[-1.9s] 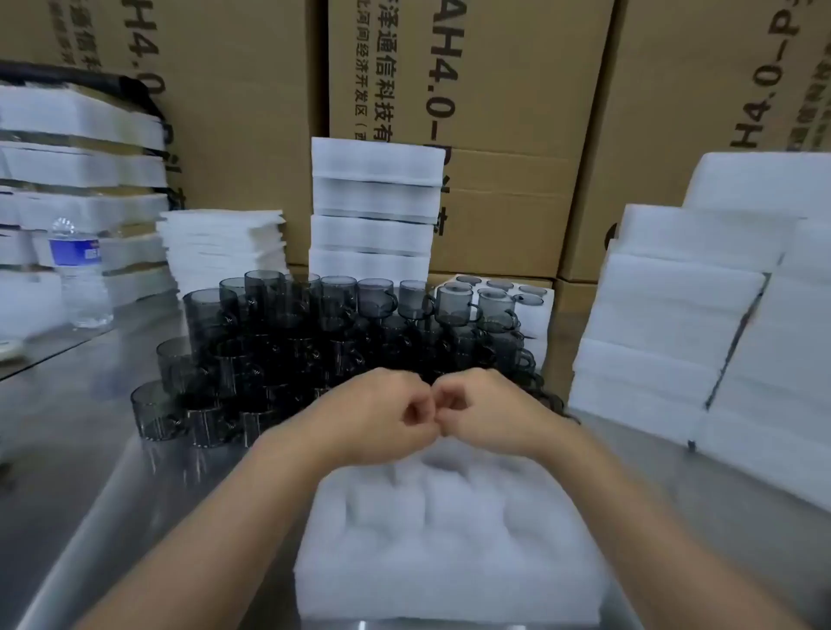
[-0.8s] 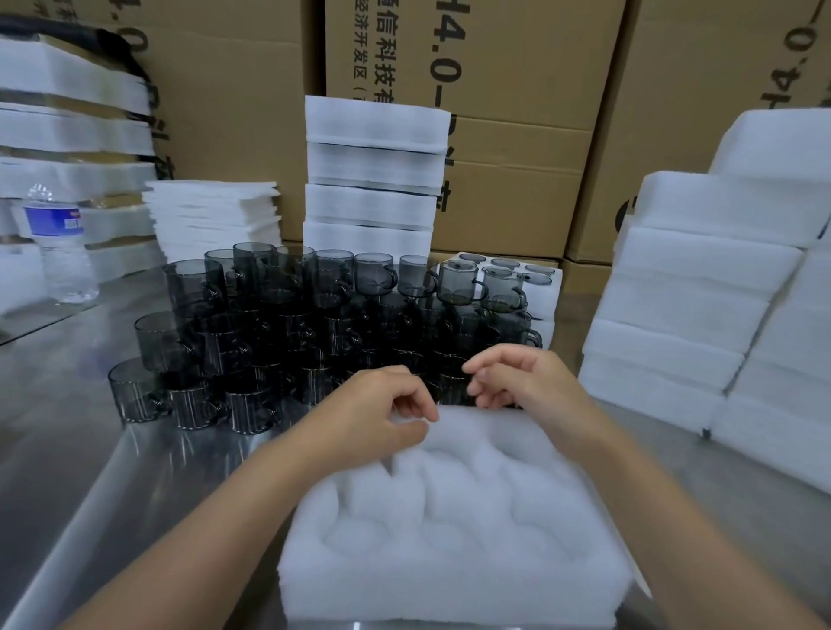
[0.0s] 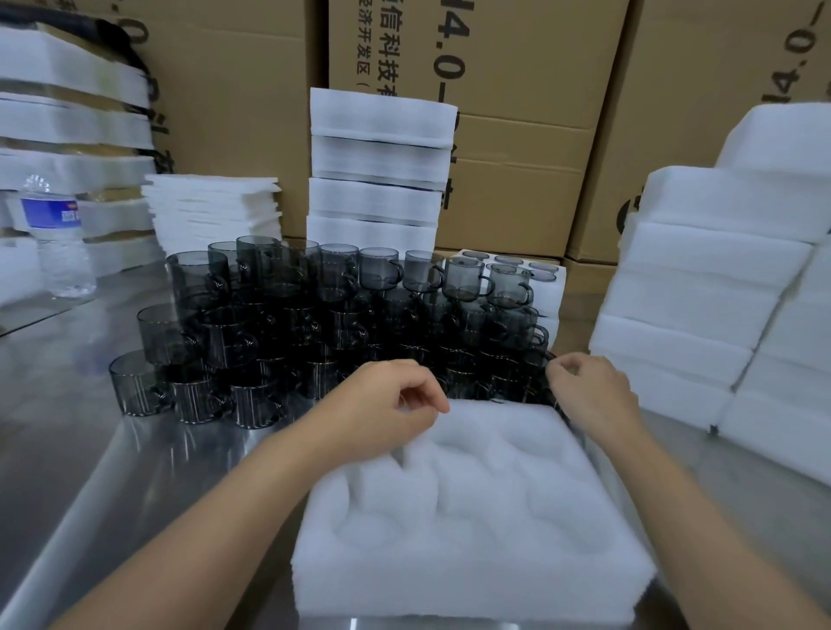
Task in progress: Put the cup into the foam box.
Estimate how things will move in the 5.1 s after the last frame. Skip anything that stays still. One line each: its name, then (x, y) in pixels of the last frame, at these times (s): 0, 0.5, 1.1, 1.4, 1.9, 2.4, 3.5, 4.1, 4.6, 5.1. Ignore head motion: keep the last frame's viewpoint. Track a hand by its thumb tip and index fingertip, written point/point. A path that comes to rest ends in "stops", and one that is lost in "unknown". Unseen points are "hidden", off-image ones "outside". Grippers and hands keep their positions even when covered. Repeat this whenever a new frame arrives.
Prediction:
smoky glass cup with handle: (534, 378) (538, 381) (436, 333) (443, 355) (443, 346) (461, 364) (458, 364) (452, 356) (438, 364) (386, 371)
left hand: (431, 406)/(448, 415) (428, 407)/(448, 416) (420, 330)/(418, 307) (422, 338)/(433, 335) (416, 361)/(415, 327) (451, 395)/(452, 360) (455, 399)/(431, 297) (434, 372)/(427, 303) (416, 373)/(440, 331) (362, 337)/(402, 357)
right hand: (552, 372)/(539, 374) (558, 409)/(546, 408) (449, 373)/(448, 363) (453, 391)/(452, 382) (476, 365)/(482, 316) (489, 365)/(475, 348) (497, 356)/(468, 331) (493, 352)/(465, 322) (455, 384)/(454, 314) (464, 367)/(451, 334)

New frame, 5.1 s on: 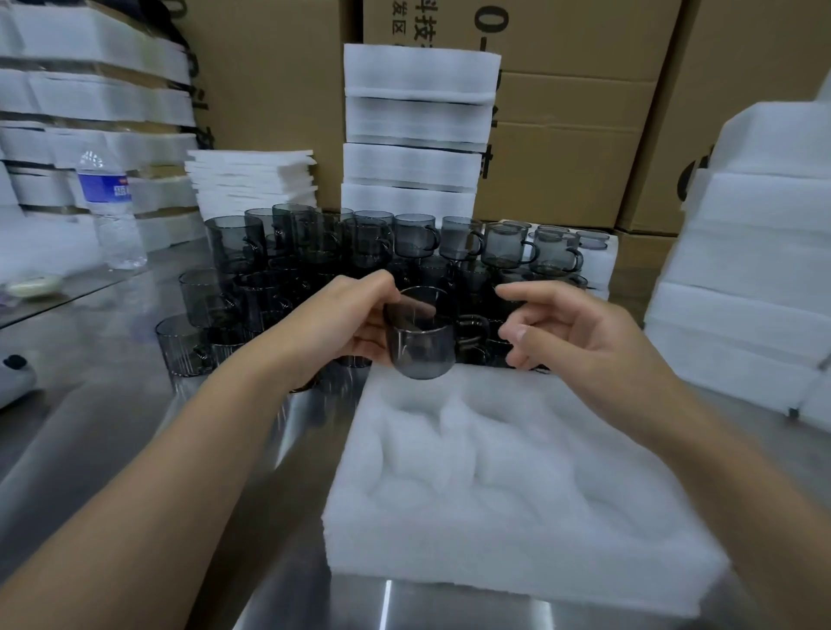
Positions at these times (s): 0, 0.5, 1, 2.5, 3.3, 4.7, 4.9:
smoky glass cup with handle: (422, 334) (419, 375) (415, 378) (422, 402) (425, 408) (418, 396) (418, 396)
left hand: (397, 297)/(439, 320) (433, 319)/(448, 346) (428, 326)/(443, 353) (459, 365)/(492, 366) (480, 383)/(495, 366) (473, 367)/(463, 373) (471, 365)/(463, 374)
right hand: (507, 329)/(494, 292) (471, 385)/(464, 393) (467, 391)/(459, 403) (502, 324)/(476, 381) (469, 355)/(476, 418) (453, 281)/(459, 317) (403, 221)/(400, 187)

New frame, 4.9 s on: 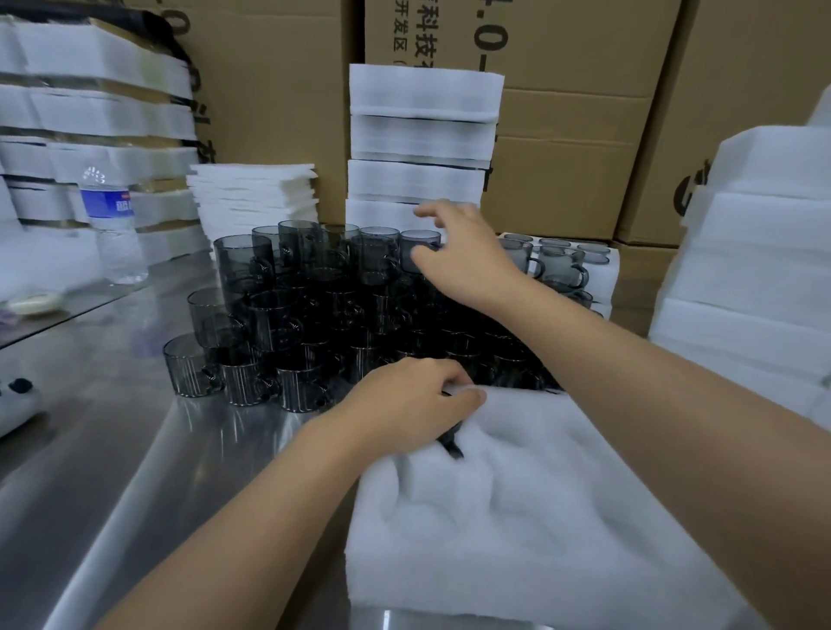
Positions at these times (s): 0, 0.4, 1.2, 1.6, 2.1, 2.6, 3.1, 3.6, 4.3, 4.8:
smoky glass cup with handle: (377, 256) (378, 256) (474, 318) (488, 327) (483, 332) (486, 329) (481, 348) (489, 353) (481, 350) (495, 358)
left hand: (484, 386)/(474, 394) (478, 388)/(479, 392) (479, 384)/(479, 392) (462, 368)/(480, 377) (468, 301)/(463, 298) (458, 337)/(473, 309) (457, 356)/(469, 326) (463, 367)/(478, 334) (448, 361)/(480, 341) (470, 344)/(490, 340)
right hand: (413, 242)/(409, 207) (384, 260)/(391, 239) (487, 331)/(499, 329) (496, 344)/(508, 336) (499, 353)/(509, 337) (500, 361)/(512, 300) (500, 375)/(497, 313) (510, 383)/(499, 317) (507, 383)/(499, 321) (499, 388)/(494, 301)

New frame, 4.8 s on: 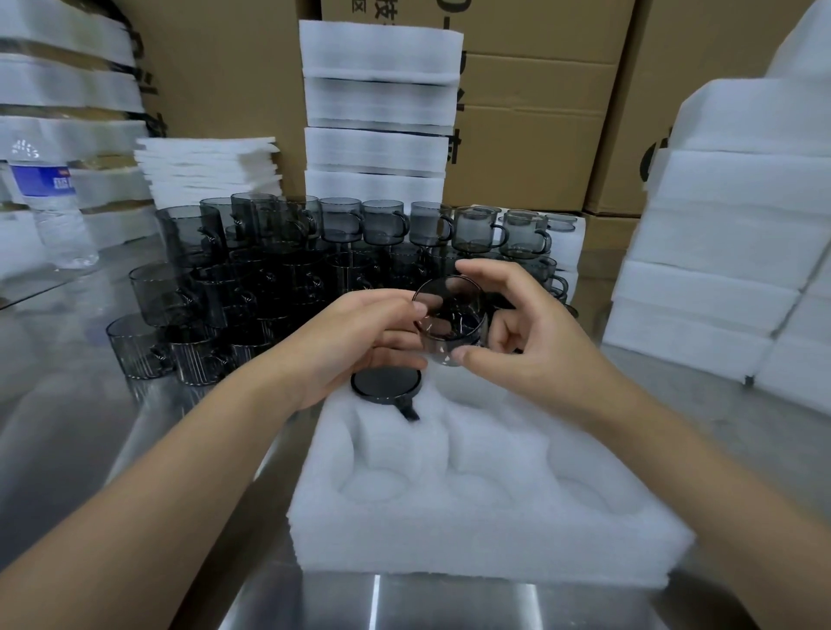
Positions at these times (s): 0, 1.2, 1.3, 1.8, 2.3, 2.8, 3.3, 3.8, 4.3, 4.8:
smoky glass cup with handle: (451, 320) (474, 372) (473, 374) (473, 380) (474, 381) stops
left hand: (427, 308)/(448, 304) (460, 357)/(480, 339) (460, 358)/(479, 342) (463, 360)/(458, 343) (466, 373)/(467, 353) (464, 388)/(464, 357) (459, 388)/(463, 362) (458, 386)/(462, 365) stops
right hand: (454, 350)/(448, 260) (474, 402)/(442, 340) (464, 391)/(439, 343) (457, 347)/(452, 362) (453, 372)/(455, 364) (447, 393)/(450, 369) (502, 415)/(449, 360) (496, 416)/(437, 356) (486, 370)/(456, 357) (495, 370)/(457, 358)

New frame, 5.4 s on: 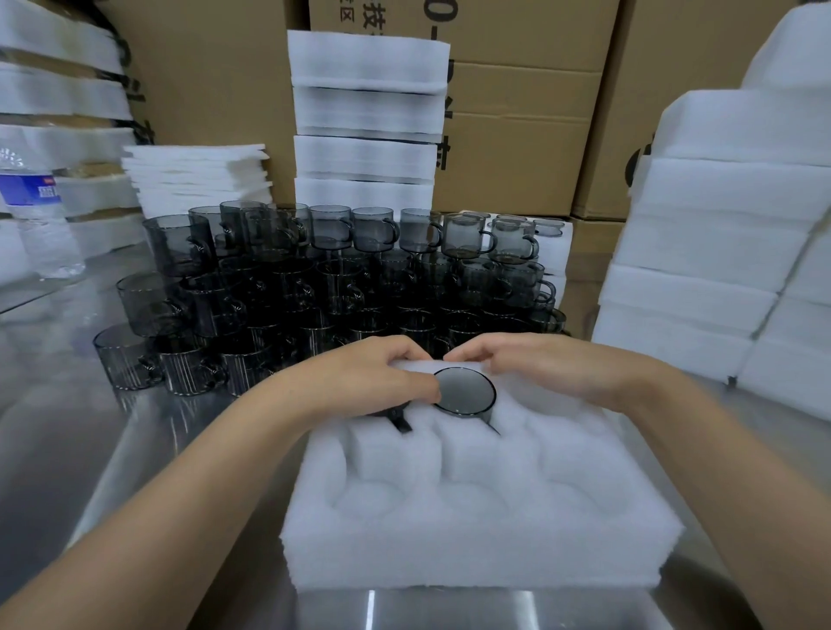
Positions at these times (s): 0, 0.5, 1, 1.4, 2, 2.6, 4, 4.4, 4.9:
smoky glass cup with handle: (512, 239) (512, 239) (512, 239) (510, 237) (479, 239) (450, 300) (460, 313) (450, 317) (457, 322)
left hand: (443, 395)/(445, 378) (443, 395)/(445, 375) (442, 392)/(441, 374) (444, 389)/(445, 371) (440, 366)/(432, 276) (446, 326)/(429, 278) (454, 356)/(452, 296) (443, 368)/(448, 302) (444, 378)/(449, 299)
right hand: (476, 368)/(436, 366) (472, 380)/(439, 362) (529, 233)/(533, 202) (521, 240)/(529, 237) (498, 256)/(505, 255) (487, 320)/(470, 285) (499, 330)/(478, 275) (490, 335)/(472, 279) (508, 337)/(472, 289)

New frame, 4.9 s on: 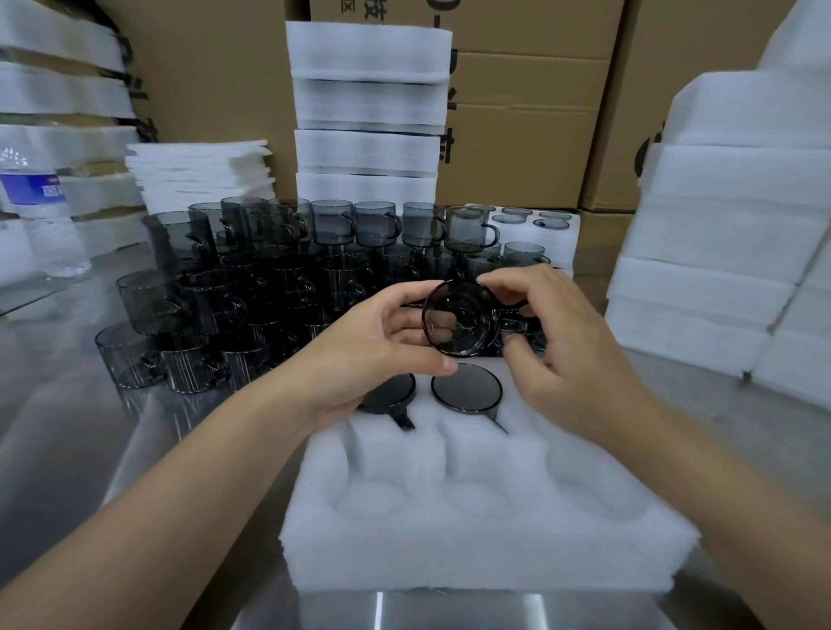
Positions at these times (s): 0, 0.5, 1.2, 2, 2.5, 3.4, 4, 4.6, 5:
smoky glass cup with handle: (460, 317) (469, 315) (494, 310) (563, 375) (557, 380) (548, 392) stops
smoky glass cup with handle: (466, 229) (466, 229) (466, 229) (466, 229) (466, 229) (466, 229) (466, 229) (476, 199) (454, 206)
left hand: (446, 374)/(452, 294) (465, 376)/(455, 294) (459, 343)/(471, 295) (442, 330)/(471, 313) (450, 330)/(477, 317) (471, 371)/(488, 342) (478, 390)/(496, 367) (476, 386)/(494, 371) (434, 302)/(415, 253)
right hand: (513, 332)/(475, 283) (510, 330)/(477, 278) (490, 327)/(497, 277) (554, 379)/(536, 355) (521, 321)/(506, 346) (486, 360)/(497, 377) (498, 232)/(505, 192) (506, 200)/(511, 208) (503, 225)/(499, 229)

